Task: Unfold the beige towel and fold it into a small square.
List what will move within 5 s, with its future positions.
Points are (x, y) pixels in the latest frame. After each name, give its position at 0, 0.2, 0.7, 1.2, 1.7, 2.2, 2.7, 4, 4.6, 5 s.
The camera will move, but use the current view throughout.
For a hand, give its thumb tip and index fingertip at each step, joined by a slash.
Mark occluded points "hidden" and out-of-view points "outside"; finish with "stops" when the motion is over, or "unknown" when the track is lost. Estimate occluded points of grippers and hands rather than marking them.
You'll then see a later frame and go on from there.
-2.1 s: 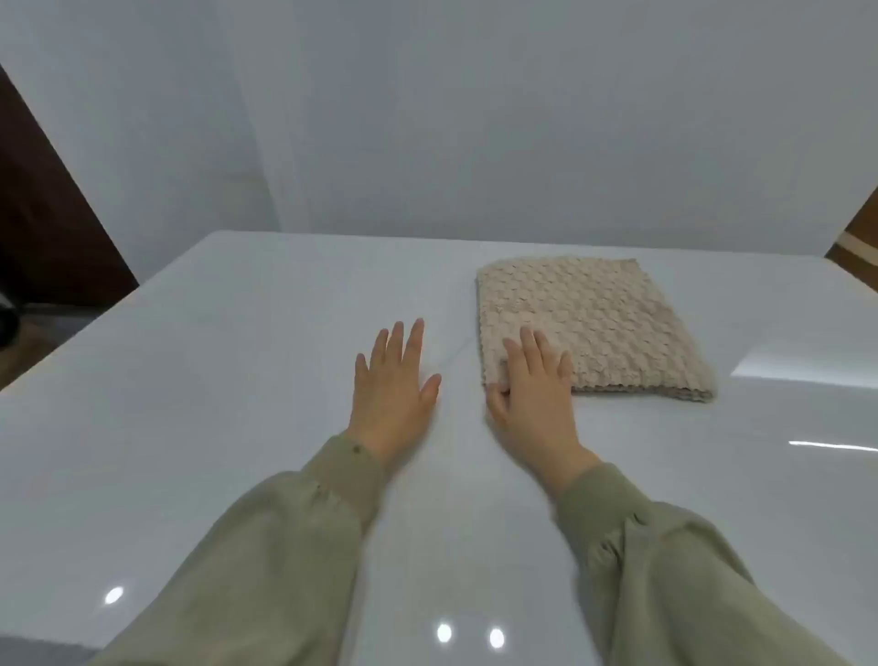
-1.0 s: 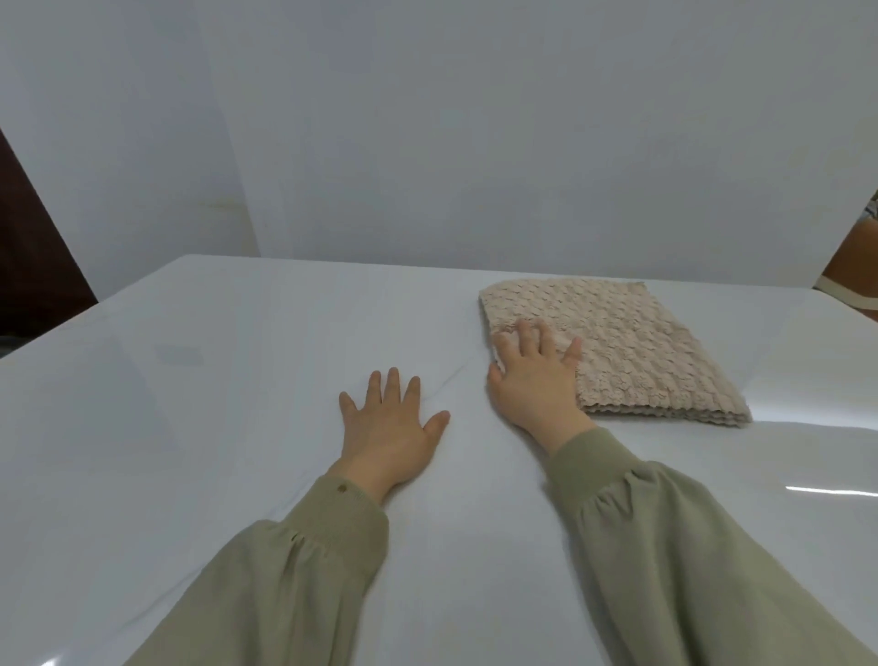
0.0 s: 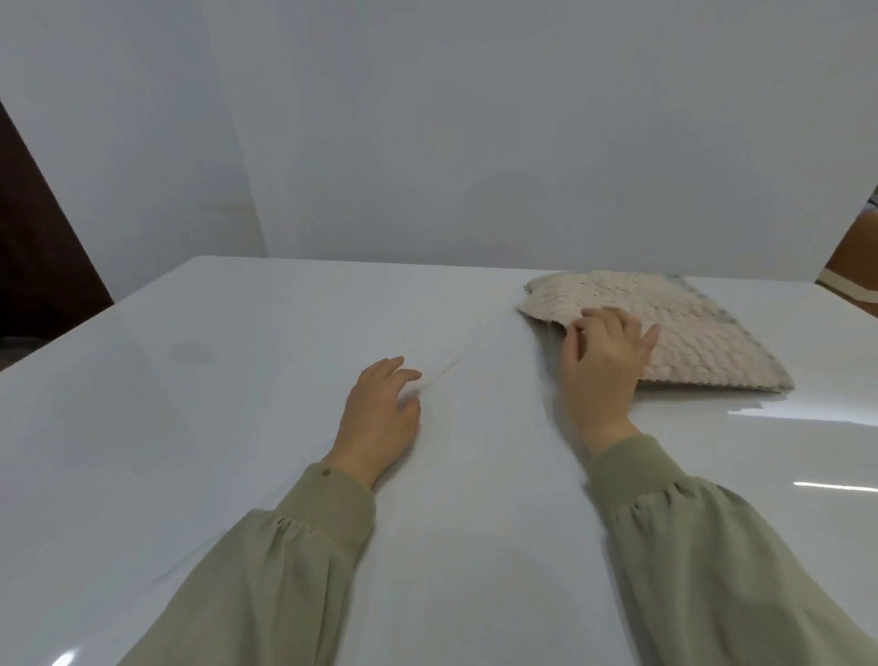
beige textured towel: (642, 327) (540, 416) (491, 467) (490, 478) (486, 475) (475, 472) (475, 471) (456, 493) (449, 478) (450, 458)
left hand: (409, 391)/(416, 364) (345, 386)/(353, 361) (429, 450)/(440, 451) (417, 439)/(443, 442) (442, 406)/(431, 424) (431, 428)/(434, 426) (438, 421)/(417, 415) (429, 490)/(420, 425) (343, 386)/(353, 379) (360, 353)/(352, 352)
right hand: (576, 328)/(572, 336) (438, 416)/(435, 405) (488, 445)/(508, 412) (461, 445)/(471, 410) (467, 448)/(487, 441) (462, 445)/(484, 402) (467, 443)/(488, 397) (519, 462)/(540, 416) (536, 383)/(551, 405) (533, 345)/(526, 330)

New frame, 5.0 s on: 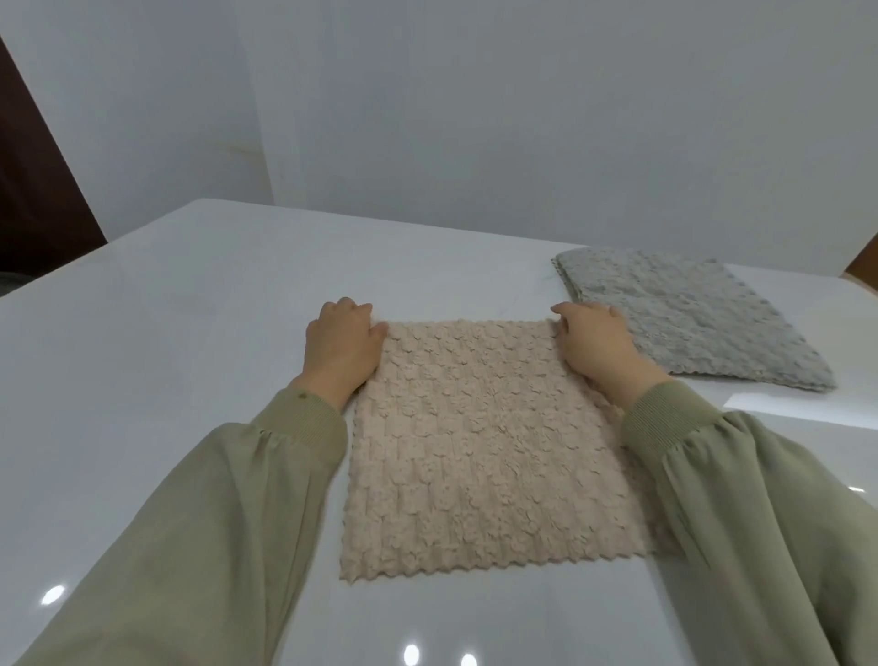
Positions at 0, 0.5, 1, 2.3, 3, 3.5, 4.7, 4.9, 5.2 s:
beige textured towel: (483, 437) (473, 384) (508, 425) (494, 425) (504, 428) (493, 427) (477, 420) stops
left hand: (380, 316)/(370, 314) (351, 273)/(350, 275) (422, 421)/(415, 389) (375, 423)/(388, 415) (390, 453)/(393, 459) (358, 455)/(374, 457) (453, 396)/(444, 357) (406, 405)/(409, 375) (333, 393)/(334, 389)
right hand: (565, 321)/(557, 305) (589, 269)/(579, 264) (630, 412)/(623, 375) (664, 451)/(639, 441) (647, 447)/(653, 468) (635, 465)/(646, 488) (531, 388)/(544, 357) (551, 384)/(556, 356) (505, 409)/(510, 386)

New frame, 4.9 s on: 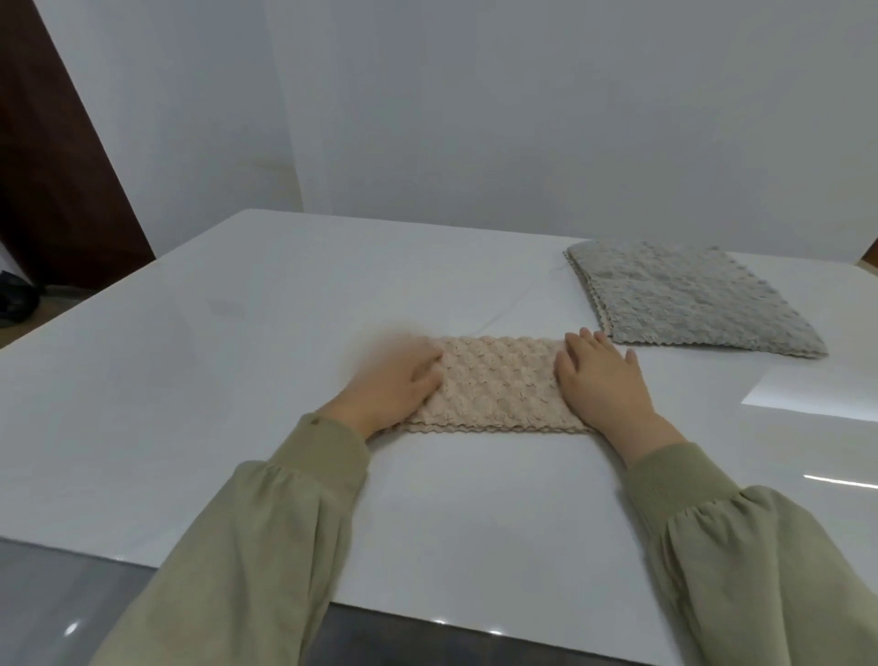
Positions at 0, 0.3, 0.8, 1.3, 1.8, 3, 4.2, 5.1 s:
beige textured towel: (497, 384) (501, 384) (504, 383) (499, 383) (510, 386) (520, 388) (506, 389) (482, 372)
left hand: (441, 367)/(442, 346) (381, 358)/(381, 356) (384, 373)/(384, 340) (386, 383)/(388, 360) (389, 388)/(401, 384) (445, 359)/(458, 348) (550, 385)/(533, 343) (458, 327)/(445, 316)
right hand: (564, 350)/(568, 329) (524, 368)/(529, 353) (498, 402)/(504, 372) (578, 408)/(563, 381) (655, 387)/(632, 382) (614, 373)/(602, 356) (583, 341)/(578, 328) (585, 348)/(595, 312)

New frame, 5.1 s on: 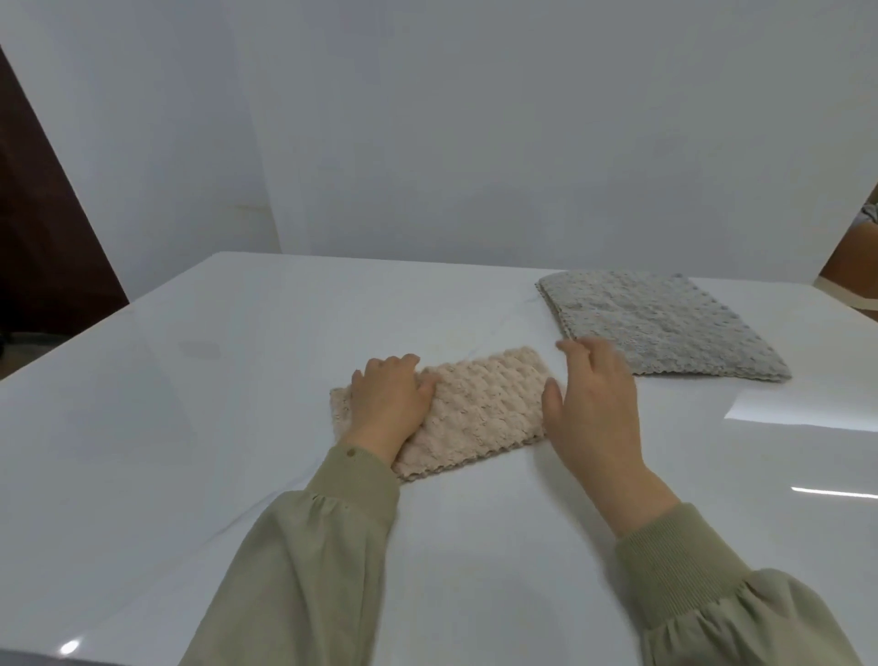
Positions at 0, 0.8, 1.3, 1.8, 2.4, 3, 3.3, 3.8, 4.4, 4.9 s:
beige textured towel: (456, 413) (504, 447) (512, 443) (514, 451) (513, 461) (512, 450) (511, 418) (515, 436) (509, 417) (513, 421)
left hand: (430, 368)/(417, 357) (464, 380)/(459, 354) (501, 421)/(481, 378) (437, 353)/(436, 362) (473, 348)/(458, 355) (466, 349)/(471, 341) (445, 326)/(455, 319) (455, 380)/(463, 397) (464, 404)/(469, 414) (469, 443)/(467, 441)
right hand: (555, 385)/(563, 349) (539, 398)/(555, 370) (579, 368)/(579, 365) (558, 353)/(565, 352) (538, 361)/(549, 366) (534, 358)/(524, 352) (546, 335)/(532, 319) (571, 380)/(561, 400) (564, 416)/(553, 410) (582, 437)/(572, 431)

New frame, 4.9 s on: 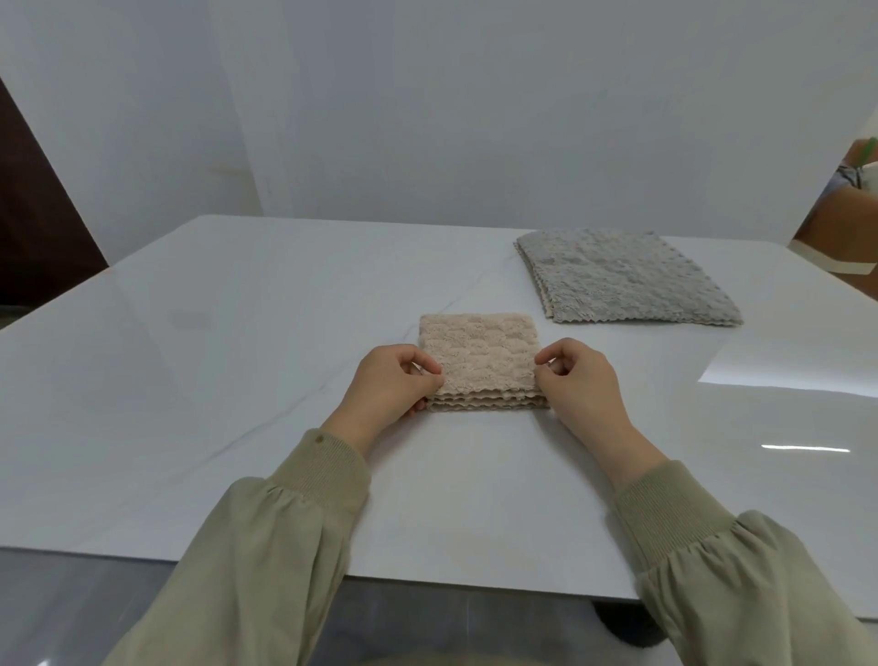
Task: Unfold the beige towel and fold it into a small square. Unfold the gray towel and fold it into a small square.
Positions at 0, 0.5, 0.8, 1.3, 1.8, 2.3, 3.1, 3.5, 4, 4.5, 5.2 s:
beige textured towel: (480, 358) (479, 361) (478, 364) (477, 371) (479, 367) (481, 368) (479, 361) (398, 341) (240, 312) (157, 299) (130, 287)
left hand: (440, 379)/(438, 376) (442, 384)/(440, 383) (426, 321)/(424, 316) (433, 323)/(436, 320) (441, 312)/(450, 294) (468, 358)/(459, 326) (465, 401)/(468, 404) (364, 380)/(379, 375) (184, 343)/(199, 332) (84, 325)/(101, 317) (97, 317)/(98, 293)
right hand: (543, 372)/(534, 366) (469, 310)/(475, 287) (458, 347)/(471, 316) (459, 347)/(468, 317) (510, 327)/(504, 304) (489, 354)/(502, 325) (532, 403)/(529, 380) (432, 378)/(433, 365) (261, 351)/(259, 344) (166, 340)/(162, 328) (135, 319)/(143, 301)

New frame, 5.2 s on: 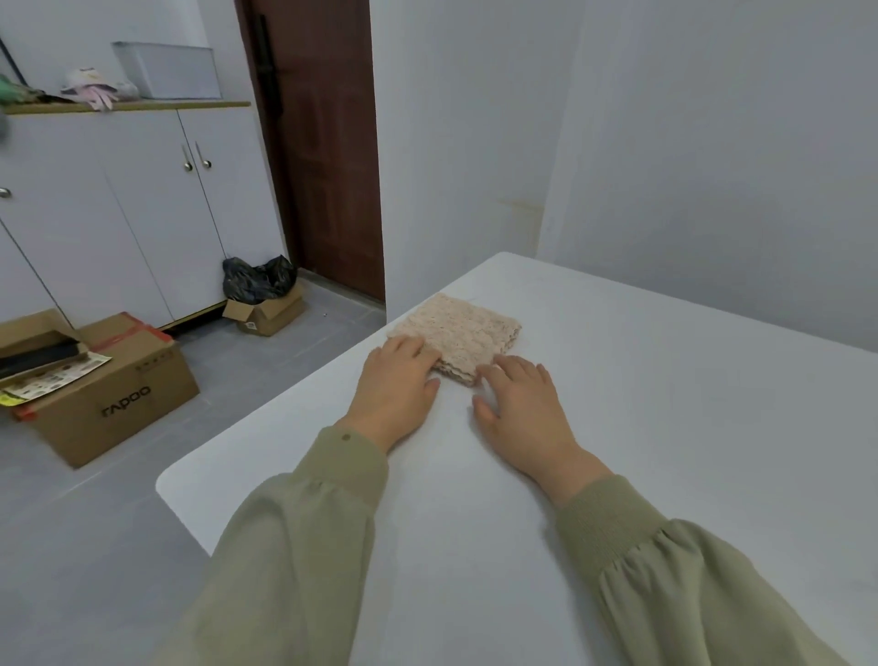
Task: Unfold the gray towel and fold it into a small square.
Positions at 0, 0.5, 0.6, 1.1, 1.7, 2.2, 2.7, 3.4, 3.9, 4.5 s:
gray textured towel: outside outside outside outside outside outside outside outside (776, 527) (749, 512)
left hand: (435, 372)/(439, 342) (675, 491)/(666, 429) (754, 535)/(741, 468) outside outside outside outside outside outside outside
right hand: (477, 393)/(478, 366) (756, 528)/(752, 485) (846, 580)/(839, 528) outside outside outside outside outside outside outside

